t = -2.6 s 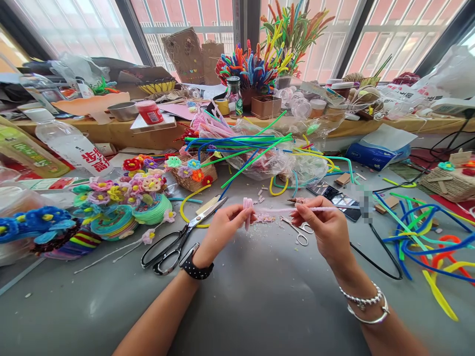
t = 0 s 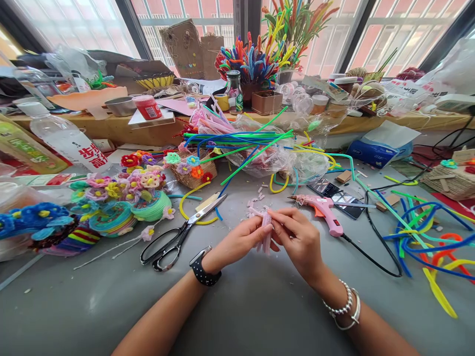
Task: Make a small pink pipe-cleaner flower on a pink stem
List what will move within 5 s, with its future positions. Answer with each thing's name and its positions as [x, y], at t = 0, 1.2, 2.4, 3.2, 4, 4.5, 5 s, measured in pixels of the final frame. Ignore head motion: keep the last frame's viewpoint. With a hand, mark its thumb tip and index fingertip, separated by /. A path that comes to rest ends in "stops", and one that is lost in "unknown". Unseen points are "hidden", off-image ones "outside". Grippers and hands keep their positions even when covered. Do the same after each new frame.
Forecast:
pink pipe-cleaner flower with stem: [266, 225] [259, 216] [258, 221] [265, 225] [266, 218] [271, 223] [273, 238]
left hand: [274, 226]/[279, 234] [258, 213]/[257, 226] [262, 225]/[258, 241] [263, 228]/[260, 235] [260, 223]/[265, 222] [263, 227]/[269, 228] [263, 235]/[269, 242]
right hand: [276, 222]/[265, 213] [269, 225]/[265, 222] [268, 231]/[254, 217] [267, 226]/[262, 224] [272, 221]/[274, 213] [279, 217]/[274, 230] [273, 236]/[271, 247]

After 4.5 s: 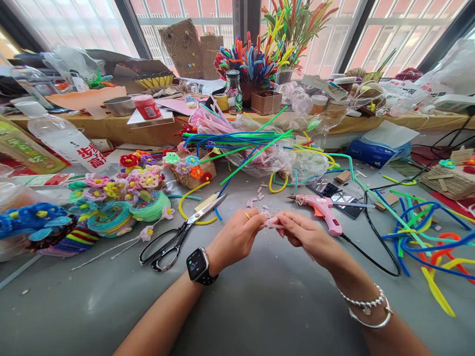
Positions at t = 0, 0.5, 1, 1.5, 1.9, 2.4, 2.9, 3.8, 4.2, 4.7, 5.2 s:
pink pipe-cleaner flower with stem: [271, 222] [272, 238] [265, 236] [261, 241] [254, 240] [261, 231] [256, 221] [257, 226] [256, 221] [261, 234] [257, 221]
left hand: [262, 227]/[268, 228] [262, 235]/[269, 241] [265, 233]/[258, 247] [264, 236]/[250, 250] [259, 232]/[247, 251] [264, 239]/[267, 229] [264, 217]/[258, 240] [267, 231]/[257, 236] [265, 219]/[258, 229] [269, 247]/[269, 241] [267, 219]/[253, 234]
right hand: [278, 217]/[273, 230] [273, 236]/[271, 247] [267, 239]/[267, 242] [265, 242]/[267, 244] [260, 239]/[257, 240] [268, 237]/[268, 250] [265, 231]/[261, 231] [261, 242]/[256, 252] [259, 236]/[250, 237] [269, 251]/[266, 264] [259, 232]/[263, 240]

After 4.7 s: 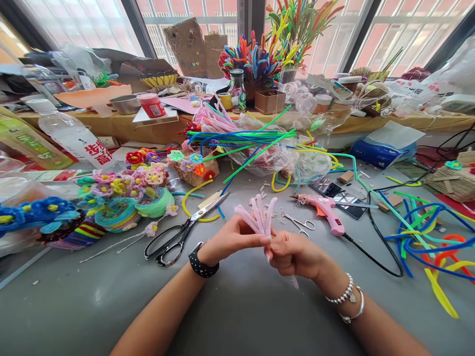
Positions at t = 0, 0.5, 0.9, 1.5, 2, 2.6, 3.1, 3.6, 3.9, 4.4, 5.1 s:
pink pipe-cleaner flower with stem: [264, 231] [260, 219] [257, 217] [263, 232] [260, 230] [257, 216] [255, 215] [270, 223] [271, 226] [276, 227] [281, 218]
left hand: [272, 244]/[272, 238] [269, 217]/[256, 231] [267, 217]/[254, 230] [269, 248]/[272, 235] [269, 238]/[264, 233] [266, 216]/[259, 226] [264, 211]/[260, 222] [276, 223]/[280, 235] [276, 228]/[277, 243] [283, 238]/[281, 244] [276, 228]/[275, 226]
right hand: [272, 248]/[268, 261] [262, 230]/[265, 238] [258, 230]/[253, 232] [270, 246]/[267, 256] [262, 242]/[260, 247] [262, 228]/[260, 231] [270, 219]/[263, 223] [279, 210]/[283, 226] [277, 214]/[284, 227] [276, 213]/[278, 222] [288, 204]/[287, 210]

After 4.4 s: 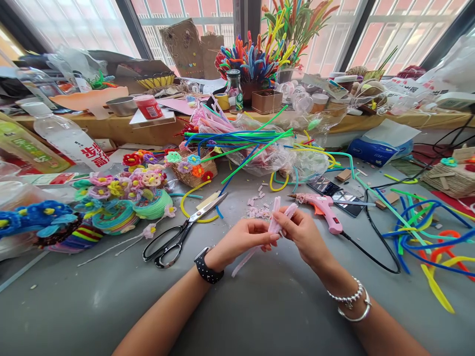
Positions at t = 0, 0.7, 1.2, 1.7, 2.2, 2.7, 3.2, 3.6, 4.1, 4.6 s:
pink pipe-cleaner flower with stem: [274, 226] [278, 218] [277, 216] [272, 219] [268, 221] [267, 227] [259, 213] stops
left hand: [281, 238]/[278, 244] [274, 228]/[273, 225] [271, 226]/[272, 229] [276, 225]/[274, 226] [272, 222]/[267, 234] [275, 230]/[278, 236] [260, 211]/[260, 217] [259, 209]/[254, 223] stops
right hand: [274, 213]/[275, 222] [285, 204]/[284, 210] [283, 206]/[285, 215] [275, 213]/[276, 219] [275, 213]/[278, 222] [276, 213]/[275, 221] [266, 222]/[259, 234] [268, 221]/[264, 235] [268, 218]/[263, 234] [267, 223]/[263, 233]

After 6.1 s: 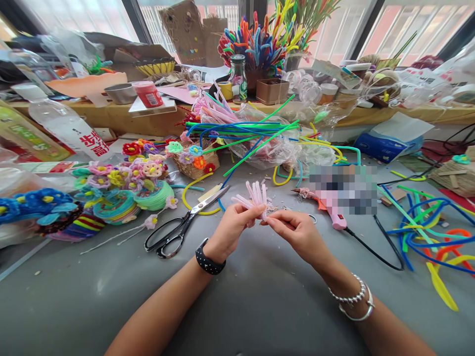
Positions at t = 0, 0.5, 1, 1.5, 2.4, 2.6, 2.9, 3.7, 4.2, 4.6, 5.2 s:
pink pipe-cleaner flower with stem: [260, 208] [259, 208] [258, 206] [259, 206] [258, 208] [257, 208] [257, 203] [255, 201] [277, 233] [275, 224] [266, 223]
left hand: [266, 206]/[257, 222] [265, 206]/[256, 220] [264, 204]/[257, 219] [264, 205]/[259, 220] [263, 205]/[258, 220] [264, 205]/[258, 218] [260, 201]/[256, 216] [261, 201]/[262, 203] [283, 240]/[280, 246] [280, 231]/[272, 236] [267, 234]/[259, 235]
right hand: [267, 221]/[259, 225] [267, 220]/[260, 225] [267, 218]/[256, 222] [267, 219]/[256, 220] [267, 220]/[257, 222] [268, 221]/[259, 223] [268, 217]/[260, 222] [261, 228]/[255, 241] [272, 217]/[273, 224] [276, 208]/[281, 220] [277, 210]/[279, 214]

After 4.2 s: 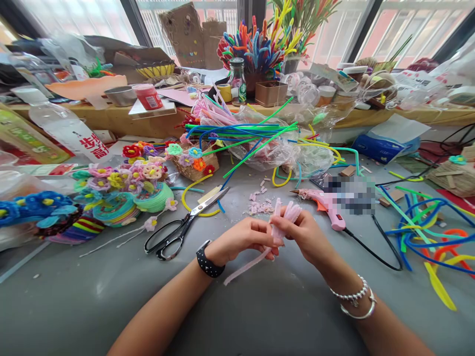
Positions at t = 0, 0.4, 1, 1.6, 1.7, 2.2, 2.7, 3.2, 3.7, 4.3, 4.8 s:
pink pipe-cleaner flower with stem: [276, 234] [274, 226] [265, 224] [262, 226] [257, 246] stops
large black-handled scissors: [189, 216] [189, 216] [189, 216] [189, 216] [189, 216] [188, 217] [182, 217] [193, 207] [256, 206] [274, 203] [277, 205]
curved yellow pipe cleaner: [183, 198] [183, 198] [183, 198] [183, 198] [183, 198] [183, 198] [185, 200] [200, 204] [197, 200] stops
left hand: [282, 242]/[280, 248] [280, 232]/[271, 237] [267, 235]/[259, 236] [245, 225]/[241, 215] [223, 216]/[218, 208] [194, 218]/[189, 217] [189, 219]/[186, 216] [203, 205]/[201, 201] [254, 198]/[252, 198] [270, 194]/[267, 190] [268, 192]/[268, 194]
right hand: [272, 219]/[272, 225] [276, 209]/[280, 221] [276, 212]/[278, 215] [270, 213]/[271, 215] [264, 222]/[265, 225] [260, 229]/[258, 220] [261, 227]/[258, 222] [262, 225]/[258, 215] [257, 237]/[253, 225] [266, 228]/[264, 217] [277, 223]/[262, 219]

